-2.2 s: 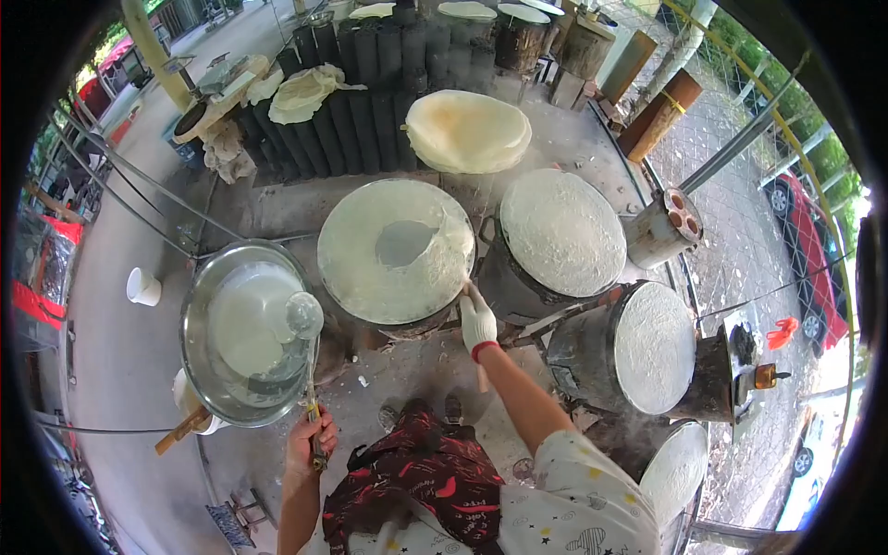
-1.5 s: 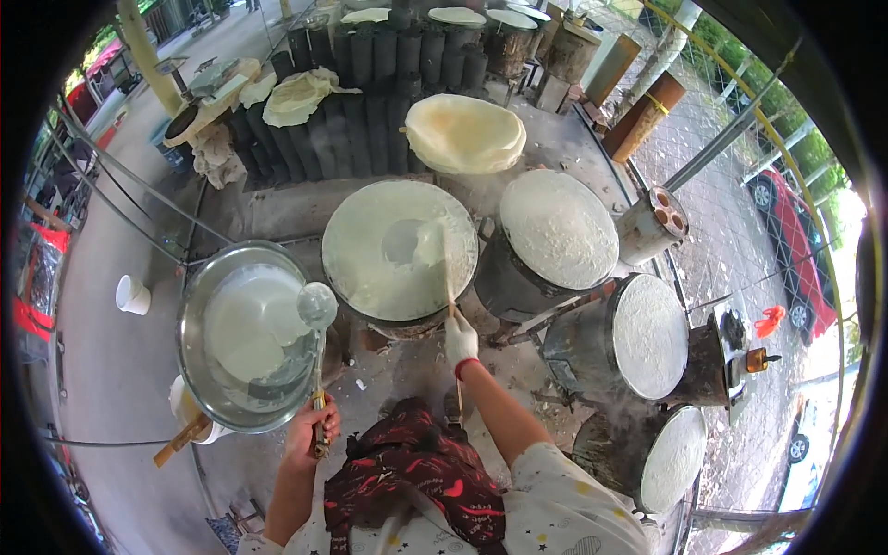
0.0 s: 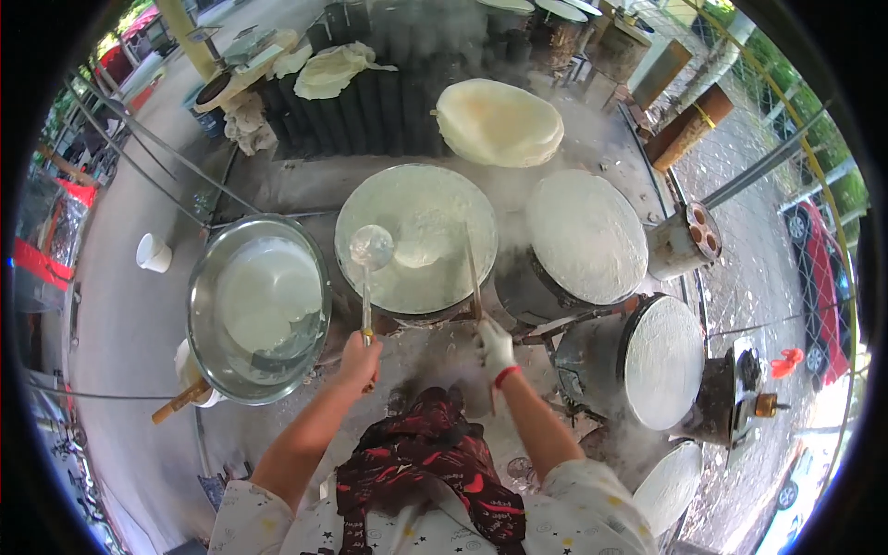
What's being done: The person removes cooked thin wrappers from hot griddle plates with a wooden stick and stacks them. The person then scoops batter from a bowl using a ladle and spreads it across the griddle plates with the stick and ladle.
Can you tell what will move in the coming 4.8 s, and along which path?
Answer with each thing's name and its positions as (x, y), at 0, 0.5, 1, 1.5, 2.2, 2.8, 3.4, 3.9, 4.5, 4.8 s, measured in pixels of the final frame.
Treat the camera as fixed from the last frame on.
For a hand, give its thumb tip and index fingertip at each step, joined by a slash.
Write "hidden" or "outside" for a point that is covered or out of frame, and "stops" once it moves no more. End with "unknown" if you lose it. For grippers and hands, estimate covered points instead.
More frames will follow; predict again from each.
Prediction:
long-handled metal ladle: (366, 294) (333, 292) (345, 366) (487, 506) outside (593, 542) (589, 550) outside outside outside
flat wooden stick: (477, 305) (442, 307) (441, 327) outside outside outside outside outside outside outside
left hand: (381, 344)/(378, 345) (323, 342)/(329, 341) (329, 409)/(334, 404) (446, 512)/(453, 513) outside (571, 545)/(571, 543) (568, 550)/(567, 549) outside outside outside
right hand: (481, 324)/(477, 315) (438, 319)/(446, 308) (454, 347)/(459, 336) outside outside outside outside outside outside outside

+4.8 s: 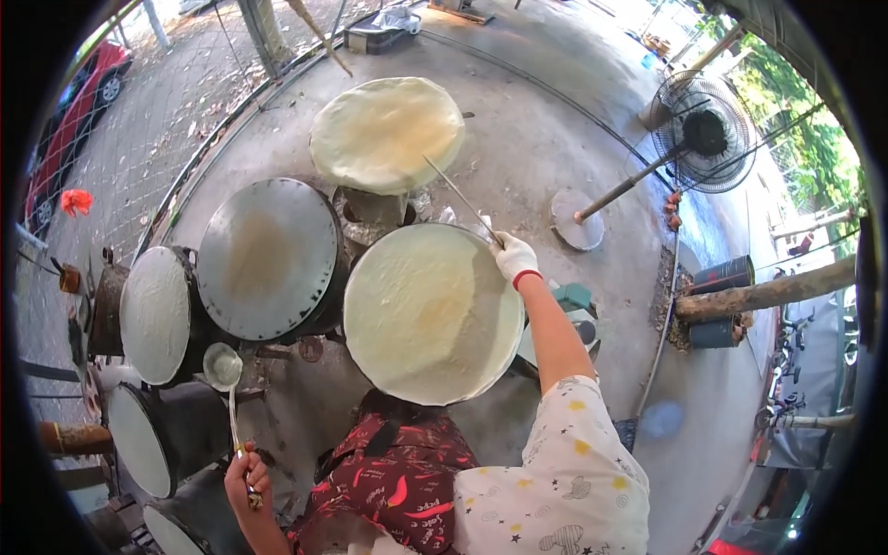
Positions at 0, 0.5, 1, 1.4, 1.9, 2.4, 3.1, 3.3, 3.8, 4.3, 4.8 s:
long-handled metal ladle: (233, 416) (249, 410) (247, 418) (241, 445) (232, 460) (223, 450) (227, 438) (228, 430) (235, 426) (247, 431) outside
flat wooden stick: (488, 230) (482, 233) (488, 231) (335, 301) (337, 304) (394, 274) (500, 109) (478, 33) (451, 202) (444, 189) (289, 340)
thin round wrapper: (433, 314) (432, 314) (432, 311) (429, 316) (428, 315) (443, 308) (494, 219) (401, 104) (394, 131) (386, 128) (384, 127)
left hand: (242, 454)/(247, 444) (255, 448)/(261, 439) (258, 456)/(263, 446) (260, 480)/(262, 470) (252, 489)/(254, 481) (240, 478)/(243, 470) (240, 464)/(244, 457) (243, 460)/(246, 452) (252, 458)/(255, 450) (268, 467)/(269, 457) outside/(303, 554)
right hand: (495, 245)/(496, 234) (483, 258)/(486, 253) (490, 251)/(491, 246) (360, 300)/(345, 292) (361, 308)/(356, 299) (390, 292)/(399, 288) (467, 102)/(477, 104) outside/(445, 7) (448, 151)/(450, 157) (448, 150)/(449, 153) (313, 350)/(290, 333)

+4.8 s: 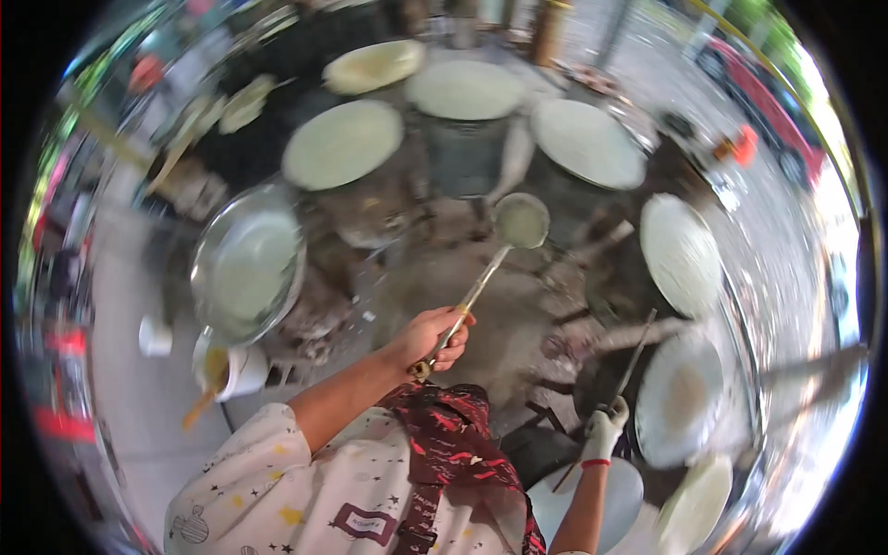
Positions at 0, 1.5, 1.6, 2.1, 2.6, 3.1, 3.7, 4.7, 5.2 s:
long-handled metal ladle: (481, 282) (219, 297) (222, 299) (183, 256) (130, 218) (248, 249) (497, 546) (595, 512) (614, 489)
flat wooden stick: (616, 397) (237, 273) (240, 273) (215, 256) (173, 205) (313, 278) (459, 518) (511, 539) (540, 531)
left hand: (460, 311)/(472, 323) (228, 312)/(228, 314) (232, 314)/(232, 316) (189, 278)/(188, 280) (138, 248)/(139, 249) (231, 279)/(231, 280) (438, 535)/(443, 534) (573, 486)/(582, 490) (590, 453)/(606, 463)
right hand: (599, 414)/(619, 398) (243, 266)/(248, 269) (246, 267)/(250, 271) (215, 255)/(219, 259) (177, 216)/(180, 216) (312, 306)/(322, 285) (433, 539)/(451, 532) (496, 536)/(499, 541) (526, 531)/(530, 528)

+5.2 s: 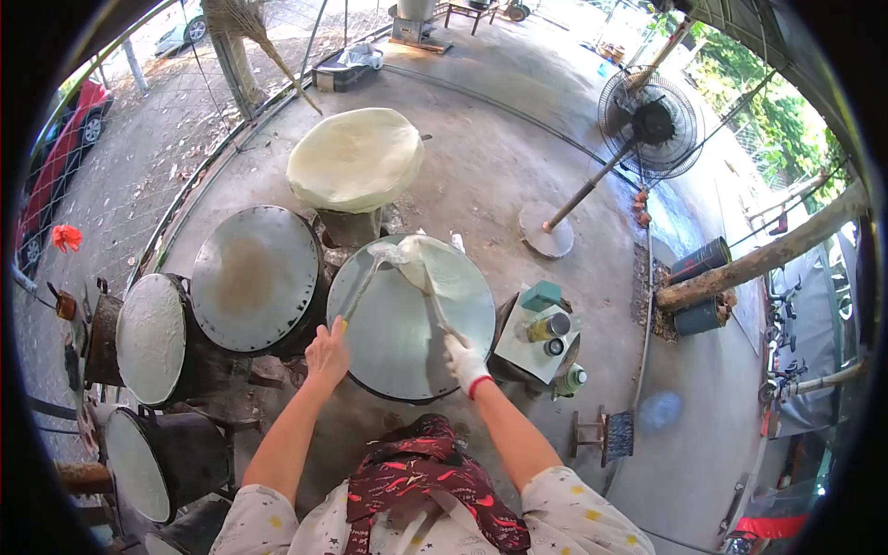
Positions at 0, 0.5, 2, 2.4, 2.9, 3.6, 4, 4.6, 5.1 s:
long-handled metal ladle: (361, 289) (335, 327) (323, 387) (374, 418) (389, 430) (340, 432) (265, 499) (302, 525) (403, 505)
flat wooden stick: (445, 323) (449, 320) (441, 301) (453, 292) (439, 346) (393, 415) (376, 403) (427, 406) (473, 396)
left hand: (339, 346)/(338, 321) (306, 384)/(307, 358) (365, 439)/(357, 434) (405, 473)/(390, 462) (416, 484)/(400, 474) (361, 496)/(349, 481) (310, 546)/(302, 532) outside/(337, 547) (440, 545)/(434, 531)
right hand: (451, 340)/(448, 333) (449, 333)/(448, 326) (440, 305)/(437, 312) (462, 307)/(456, 307) (459, 341)/(450, 343) (406, 424)/(399, 415) (376, 415)/(378, 409) (425, 416)/(421, 415) (485, 408)/(480, 402)

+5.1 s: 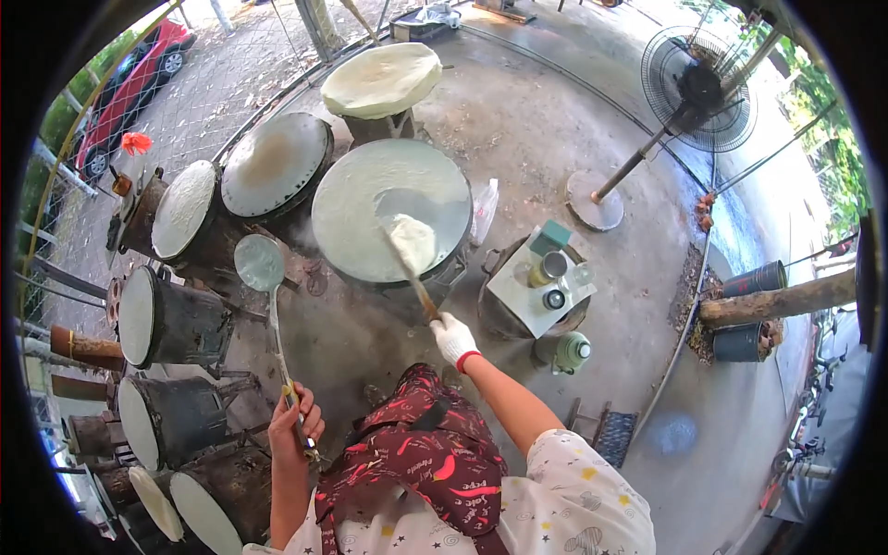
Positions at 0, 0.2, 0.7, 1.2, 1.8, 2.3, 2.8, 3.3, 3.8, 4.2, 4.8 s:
long-handled metal ladle: (276, 340) (291, 330) (297, 319) (294, 310) (323, 317) (323, 302) (349, 263) (308, 290) (238, 162) (289, 150) (268, 140)
flat wooden stick: (427, 302) (437, 281) (451, 220) (455, 249) (433, 225) (431, 235) (407, 282) (417, 278) (358, 198) (315, 190) (304, 172)
left hand: (292, 404)/(297, 389) (307, 403)/(310, 386) (306, 388)/(310, 372) (299, 372)/(302, 361) (321, 370)/(325, 360) (336, 341)/(333, 342) (361, 293)/(353, 298) (312, 318)/(316, 319) (240, 204)/(241, 202) (276, 179)/(276, 177) (245, 174)/(249, 165)
right hand: (434, 317)/(436, 313) (441, 304)/(441, 300) (454, 237)/(456, 227) (456, 267)/(459, 256) (441, 239)/(439, 233) (442, 243)/(437, 241) (418, 298)/(415, 292) (432, 299)/(430, 287) (357, 216)/(363, 206) (310, 201)/(323, 193) (297, 180)/(307, 183)

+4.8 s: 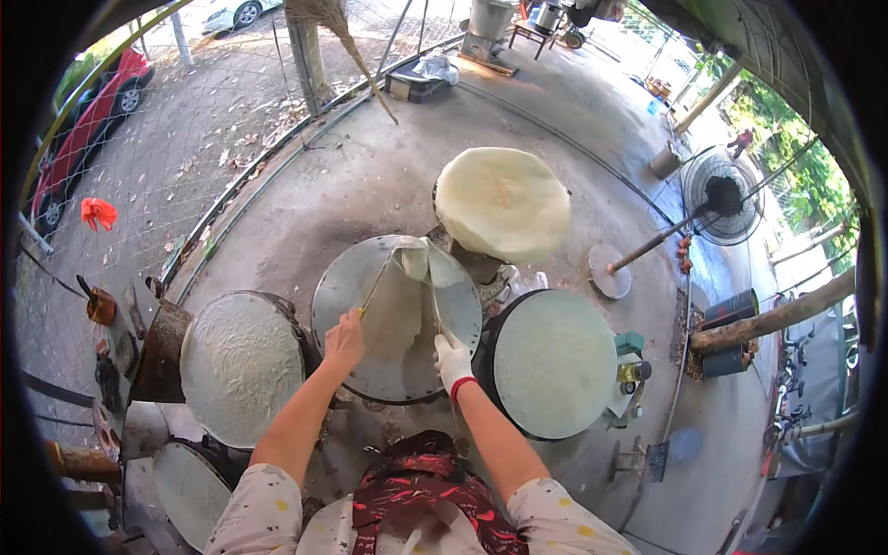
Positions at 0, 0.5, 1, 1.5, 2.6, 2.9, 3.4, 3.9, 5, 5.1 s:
long-handled metal ladle: (377, 282) (345, 288) (320, 320) (311, 354) (268, 442) (281, 470) (301, 487) (274, 502) (272, 522) (286, 523)
flat wooden stick: (440, 326) (452, 323) (405, 318) (409, 318) (426, 354) (407, 339) (426, 346) (447, 394) (425, 409) (401, 430)
left hand: (353, 332)/(353, 317) (313, 340)/(318, 310) (286, 367)/(296, 343) (287, 408)/(290, 379) (324, 481)/(315, 472) (332, 498)/(323, 489) (351, 515)/(343, 506) (314, 537)/(307, 527) outside/(302, 550) outside/(315, 548)
right hand: (442, 342)/(442, 338) (441, 337)/(444, 326) (417, 335)/(416, 326) (428, 330)/(425, 325) (447, 345)/(439, 348) (423, 337)/(425, 338) (450, 341)/(445, 343) (453, 412)/(444, 402) (415, 417)/(412, 419) (406, 437)/(403, 435)

